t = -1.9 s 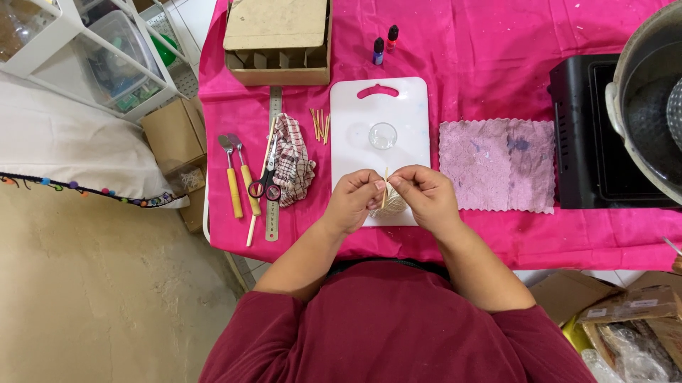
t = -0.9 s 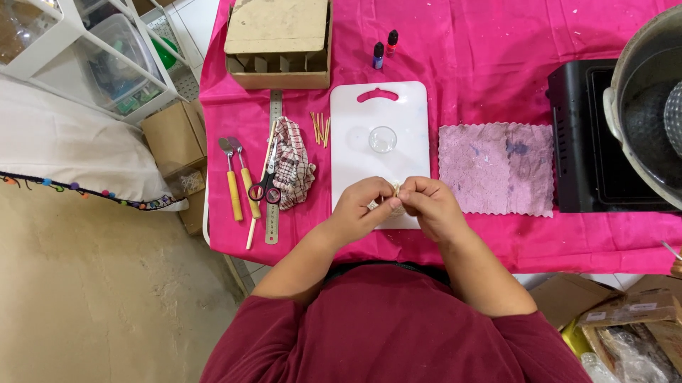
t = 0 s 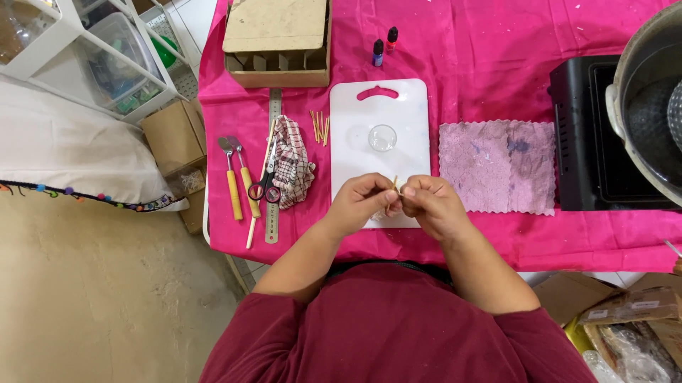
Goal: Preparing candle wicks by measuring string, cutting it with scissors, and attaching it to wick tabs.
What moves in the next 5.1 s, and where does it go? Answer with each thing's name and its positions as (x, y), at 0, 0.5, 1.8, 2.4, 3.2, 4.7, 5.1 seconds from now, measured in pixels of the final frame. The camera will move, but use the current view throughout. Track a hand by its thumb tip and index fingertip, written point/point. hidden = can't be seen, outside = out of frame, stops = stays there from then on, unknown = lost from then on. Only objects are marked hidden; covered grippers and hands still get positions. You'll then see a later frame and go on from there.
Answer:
small wooden stick with wick string: (395, 189) (385, 186) (390, 187) (394, 197) (396, 183) (385, 166) (383, 164)
left hand: (396, 195)/(394, 199) (384, 182)/(392, 179) (393, 188)/(391, 177) (393, 197)/(384, 216) (399, 191)/(391, 181) (377, 172)/(378, 157) (372, 164)/(377, 158)
right hand: (404, 191)/(414, 202) (416, 174)/(412, 186) (422, 167)/(418, 176) (420, 176)/(420, 187) (422, 170)/(417, 180) (392, 170)/(396, 156) (396, 162)/(397, 162)

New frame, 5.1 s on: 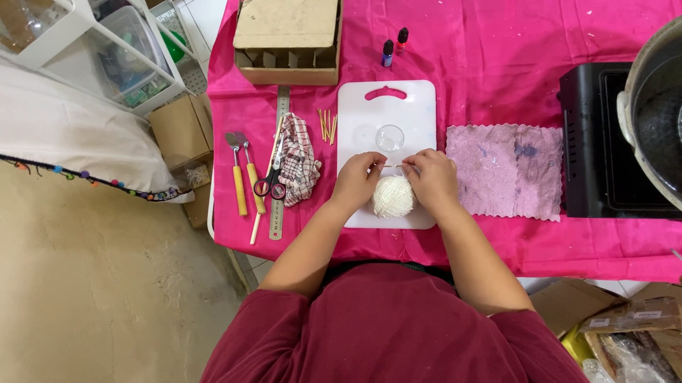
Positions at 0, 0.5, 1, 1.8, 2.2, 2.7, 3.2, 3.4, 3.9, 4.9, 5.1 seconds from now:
small wooden stick with wick string: (391, 166) (395, 165) (399, 165) (399, 165) (399, 165) (399, 165) (398, 164) (401, 152) (390, 146) (388, 179) (389, 184)
black-handled scissors: (272, 177) (272, 177) (309, 156) (344, 128) (428, 136) (409, 138) (421, 146) stops
ball of white string: (392, 197) (392, 197) (392, 197) (392, 197) (392, 197) (392, 197) (370, 200) (362, 198) (371, 214) stops
small clear glass cup: (390, 137) (390, 137) (390, 137) (390, 137) (390, 137) (390, 137) (390, 137) (390, 137) (375, 135) (350, 161) (346, 164)
left hand: (380, 165)/(385, 160) (341, 156)/(344, 149) (314, 165)/(311, 146) (381, 155)/(377, 149) (386, 155)/(386, 151) (382, 173)/(383, 164) (374, 230)/(390, 186) (372, 230)/(383, 183) (392, 167)/(381, 118) (384, 187)/(388, 164) (384, 193)/(390, 176)
right hand: (404, 165)/(405, 164) (383, 157)/(380, 148) (323, 169)/(321, 155) (387, 149)/(392, 123) (445, 149)/(449, 135) (419, 163)/(422, 154) (412, 166)/(414, 164) (418, 151)/(417, 154) (410, 137)/(403, 137) (408, 163)/(403, 169) (410, 164)/(405, 172)

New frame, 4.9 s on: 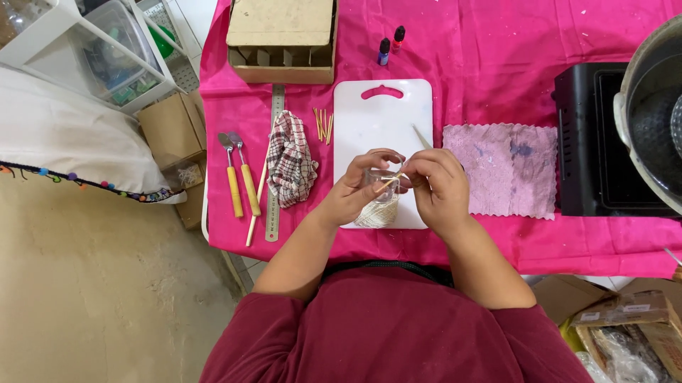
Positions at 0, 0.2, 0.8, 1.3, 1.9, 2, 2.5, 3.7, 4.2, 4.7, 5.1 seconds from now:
small wooden stick with wick string: (390, 182) (392, 187) (390, 199) (389, 205) (387, 206) (387, 206) (379, 196) (350, 185) (361, 188) (402, 168) (412, 158)
small clear glass cup: (382, 186) (383, 184) (384, 200) (383, 204) (381, 202) (381, 202) (374, 197) (350, 185) (350, 183) (354, 153) (360, 148)
left hand: (384, 188)/(388, 165) (384, 194)/(390, 176) (389, 220)/(394, 201) (388, 216)/(391, 197) (389, 217)/(390, 201) (387, 215)/(391, 201) (379, 208)/(383, 193) (353, 197)/(350, 186) (366, 197)/(361, 188) (373, 162)/(341, 130) (376, 160)/(348, 127)
right hand: (408, 164)/(403, 170) (411, 165)/(406, 173) (410, 175)/(402, 181) (411, 179)/(400, 188) (414, 185)/(400, 191) (414, 185)/(400, 191) (415, 185)/(410, 183) (374, 204)/(375, 201) (377, 197)/(376, 194) (400, 170)/(400, 168) (414, 159)/(413, 159)

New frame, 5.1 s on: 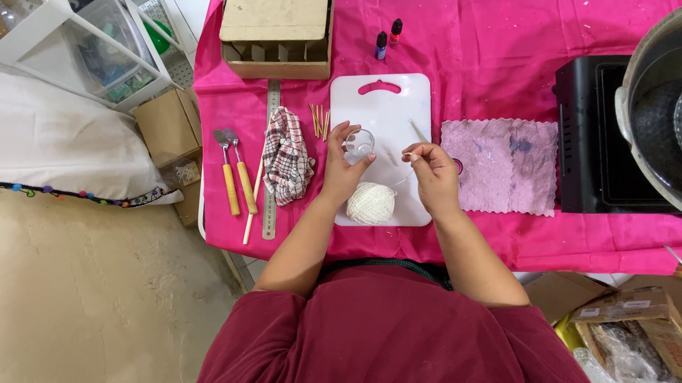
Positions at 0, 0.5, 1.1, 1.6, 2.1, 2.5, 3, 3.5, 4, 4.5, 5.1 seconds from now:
small wooden stick with wick string: (410, 155) (402, 163) (395, 168) (392, 174) (393, 174) (380, 173) (379, 171) (380, 169) (382, 169) (371, 157) (383, 176)
black-handled scissors: (423, 138) (423, 138) (423, 138) (423, 138) (437, 158) (450, 159) (413, 208) (405, 201) (404, 200) (433, 171) (427, 168)
left hand: (374, 157)/(346, 124) (395, 172)/(386, 146) (389, 173)/(378, 144) (386, 174)/(372, 149) (384, 171)/(370, 148) (378, 168)/(363, 147) (378, 169)/(366, 148) (380, 171)/(369, 151) (382, 170)/(369, 151) (371, 156)/(370, 143) (383, 162)/(386, 160)
right hand: (412, 156)/(411, 156) (405, 164)/(407, 162) (399, 168)/(403, 168) (400, 168)/(403, 162) (441, 180)/(450, 175) (436, 181)/(440, 176) (411, 223)/(415, 227) (401, 217)/(407, 222) (399, 221)/(405, 222) (433, 194)/(448, 185) (420, 192)/(424, 183)

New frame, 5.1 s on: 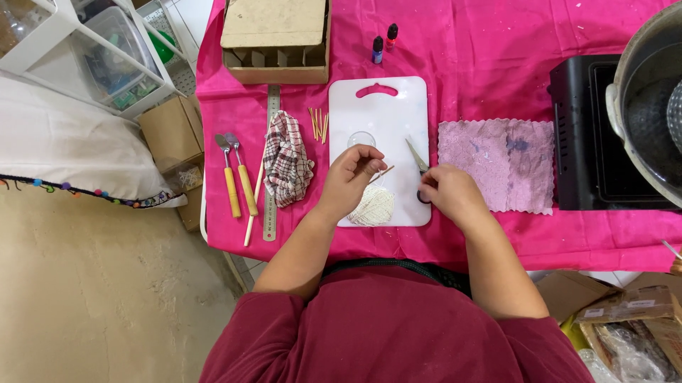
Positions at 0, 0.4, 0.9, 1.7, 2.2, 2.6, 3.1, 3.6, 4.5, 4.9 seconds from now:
small wooden stick with wick string: (379, 174) (391, 179) (409, 160) (379, 169) (375, 166) (385, 159) (382, 139) (361, 137) (362, 145) (362, 144)
black-handled scissors: (422, 166) (417, 185) stops
left hand: (378, 161)/(382, 158) (384, 165)/(382, 164) (375, 166)/(379, 178) (382, 172)/(383, 170) (378, 169)/(379, 168) (384, 173)/(382, 171) (354, 151)/(354, 143) (349, 139)/(348, 136) (348, 150)/(346, 141) (349, 157)/(346, 140)
right hand: (418, 191)/(421, 182) (384, 188)/(381, 185) (407, 168)/(409, 163) (399, 170)/(399, 165) (392, 169)/(392, 169) (405, 155)/(406, 158) (400, 139)/(402, 140) (379, 134)/(378, 133) (380, 143)/(377, 137) (380, 145)/(377, 137)

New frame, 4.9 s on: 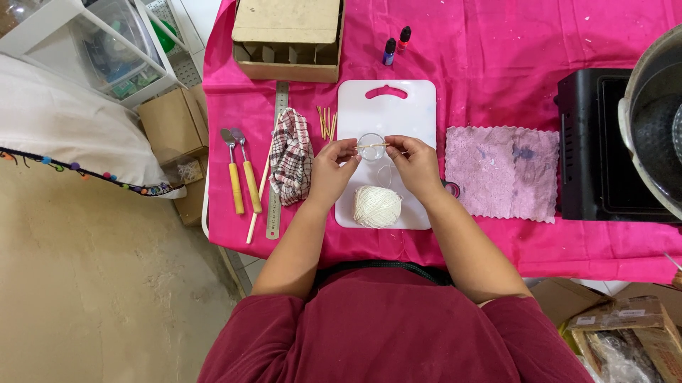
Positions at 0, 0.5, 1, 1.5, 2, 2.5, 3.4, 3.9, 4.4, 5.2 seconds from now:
small wooden stick with wick string: (372, 146) (370, 146) (361, 113) (357, 97) (356, 97) (356, 97) (356, 97) (356, 97) hidden hidden
ball of white string: (377, 206) (377, 206) (377, 206) (377, 206) (377, 206) (375, 188) (371, 190) (364, 187) stops
small clear glass cup: (371, 147) (371, 147) (361, 114) (357, 99) (357, 98) (357, 98) (357, 98) (357, 98) hidden hidden
left hand: (358, 159)/(355, 141) (371, 167)/(355, 131) (368, 133)/(342, 92) (362, 118)/(340, 77) (349, 139)/(347, 132) (376, 207)/(363, 162) (374, 213)/(370, 171) (321, 141)/(299, 101) (266, 87)/(267, 62) (245, 66)/(243, 62)
right hand: (389, 148)/(387, 139) (388, 160)/(393, 127) (368, 131)/(385, 87) (360, 117)/(379, 75) (391, 139)/(396, 105) (398, 183)/(390, 157) (393, 174)/(394, 167) (344, 144)/(342, 127) (323, 90)/(320, 84) (334, 81)/(323, 70)

